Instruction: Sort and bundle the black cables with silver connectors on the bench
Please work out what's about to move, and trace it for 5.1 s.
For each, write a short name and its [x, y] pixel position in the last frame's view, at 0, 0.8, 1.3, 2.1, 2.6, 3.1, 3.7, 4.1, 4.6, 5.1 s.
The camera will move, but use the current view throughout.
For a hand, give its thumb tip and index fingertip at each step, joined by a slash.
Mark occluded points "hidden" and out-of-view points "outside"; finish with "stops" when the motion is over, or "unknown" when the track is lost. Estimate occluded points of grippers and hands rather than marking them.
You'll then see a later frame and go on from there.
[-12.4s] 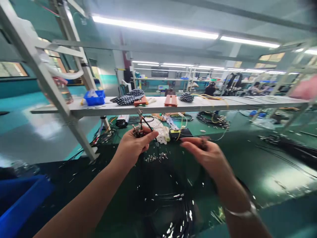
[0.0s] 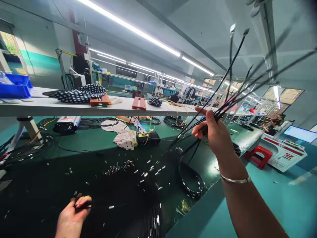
bundle of black cables with silver connectors: [183, 134] [158, 172] [138, 204] [186, 189] [192, 184] [197, 183] [194, 185] [195, 187] [196, 187] [198, 188]
left hand: [83, 197]/[76, 198] [73, 201]/[70, 200] unknown
right hand: [207, 114]/[194, 113] [211, 138]/[211, 139] [203, 173]/[201, 170] [205, 175]/[201, 176] [212, 168]/[208, 167] [212, 168]/[208, 169] [214, 171]/[210, 172] [217, 172]/[211, 171] [214, 172]/[210, 173] [215, 172]/[209, 170]

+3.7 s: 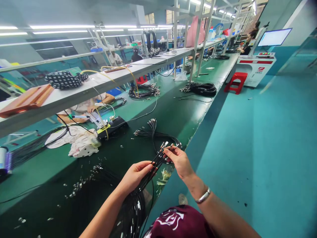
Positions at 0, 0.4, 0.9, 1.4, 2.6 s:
bundle of black cables with silver connectors: [141, 185] [142, 187] [144, 187] [145, 189] [144, 191]
left hand: [153, 166]/[156, 164] [155, 166]/[157, 166] [159, 165]/[160, 166] stops

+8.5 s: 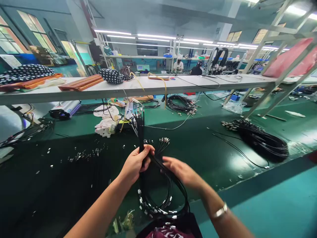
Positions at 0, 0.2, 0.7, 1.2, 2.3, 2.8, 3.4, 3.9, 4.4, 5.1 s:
bundle of black cables with silver connectors: [161, 212] [145, 222] [154, 211] [153, 205] [154, 209] [157, 210] [165, 211] [156, 195] stops
left hand: [152, 147]/[154, 152] [144, 152]/[145, 157] [154, 147]/[155, 149] [157, 149]/[158, 147] [150, 155]/[148, 152] [146, 168]/[148, 164] [149, 174]/[148, 167] outside outside outside
right hand: [168, 162]/[161, 155] [159, 181]/[154, 173] [164, 166]/[163, 166] [164, 166]/[161, 164] [164, 169]/[164, 165] [165, 170]/[162, 166] [164, 174]/[165, 169] outside [59, 218]/[62, 222] [34, 214]/[42, 214]

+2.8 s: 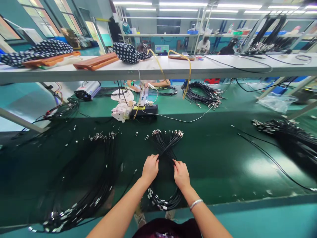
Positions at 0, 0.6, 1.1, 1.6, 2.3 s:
bundle of black cables with silver connectors: [163, 200] [172, 204] [164, 187] stops
few loose black cables: hidden hidden hidden [53, 194] [24, 211]
left hand: [157, 159]/[159, 155] [160, 166]/[159, 159] [45, 218]/[57, 208] [50, 198]/[52, 198] outside/[0, 192]
right hand: [176, 166]/[173, 160] [175, 169]/[176, 164] [115, 219]/[120, 217] [80, 186]/[83, 189] [60, 182]/[66, 182]

